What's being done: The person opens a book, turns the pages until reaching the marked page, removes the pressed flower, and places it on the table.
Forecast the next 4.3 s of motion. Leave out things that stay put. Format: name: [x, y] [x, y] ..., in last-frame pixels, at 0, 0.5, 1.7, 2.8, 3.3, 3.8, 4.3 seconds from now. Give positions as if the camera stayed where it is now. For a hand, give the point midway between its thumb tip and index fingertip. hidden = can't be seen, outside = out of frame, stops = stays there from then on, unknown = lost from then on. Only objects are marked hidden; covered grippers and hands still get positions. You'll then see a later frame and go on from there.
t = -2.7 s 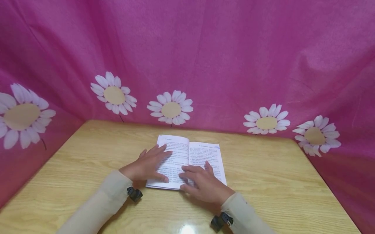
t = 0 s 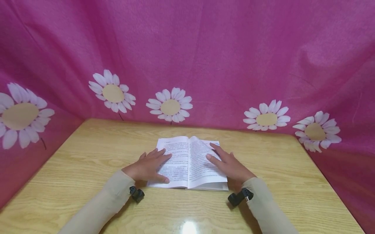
right hand: [210, 148] [213, 144] [191, 163] [184, 171] [181, 175] [181, 175] [202, 155]

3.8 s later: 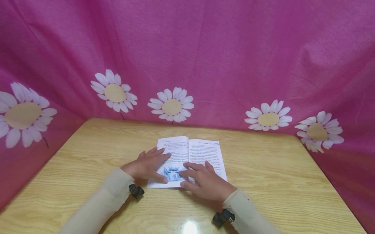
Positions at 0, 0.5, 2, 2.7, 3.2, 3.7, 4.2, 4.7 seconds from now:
right hand: [182, 175] [204, 155] [209, 155] [212, 142] [215, 141] [206, 148] [195, 159] [189, 164]

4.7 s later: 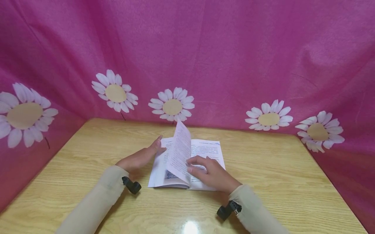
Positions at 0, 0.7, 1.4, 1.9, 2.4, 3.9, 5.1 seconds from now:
left hand: [165, 138] [168, 141] [176, 163] unknown
right hand: [189, 164] [180, 175] [179, 179] [181, 176] [197, 160] [210, 160] [213, 148]

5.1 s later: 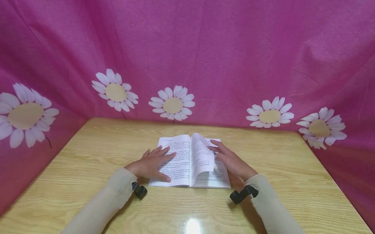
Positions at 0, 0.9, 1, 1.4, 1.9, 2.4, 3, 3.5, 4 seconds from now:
right hand: [214, 146] [211, 146] [207, 152] [195, 160] [189, 164] [185, 170] [185, 171] [185, 171] [198, 158]

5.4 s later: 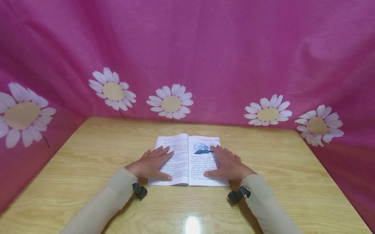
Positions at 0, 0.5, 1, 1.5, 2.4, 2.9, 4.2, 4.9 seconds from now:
right hand: [208, 158] [207, 154] [209, 142] [217, 137] [191, 160] [182, 170] [184, 170] [207, 156]

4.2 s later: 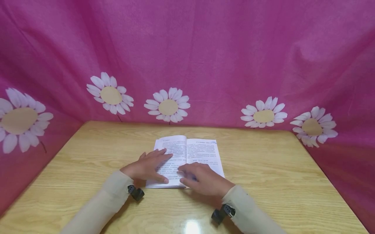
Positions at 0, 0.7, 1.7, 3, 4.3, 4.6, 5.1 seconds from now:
right hand: [182, 172] [205, 158] [206, 158] [214, 141] [182, 175] [180, 180] [179, 182]

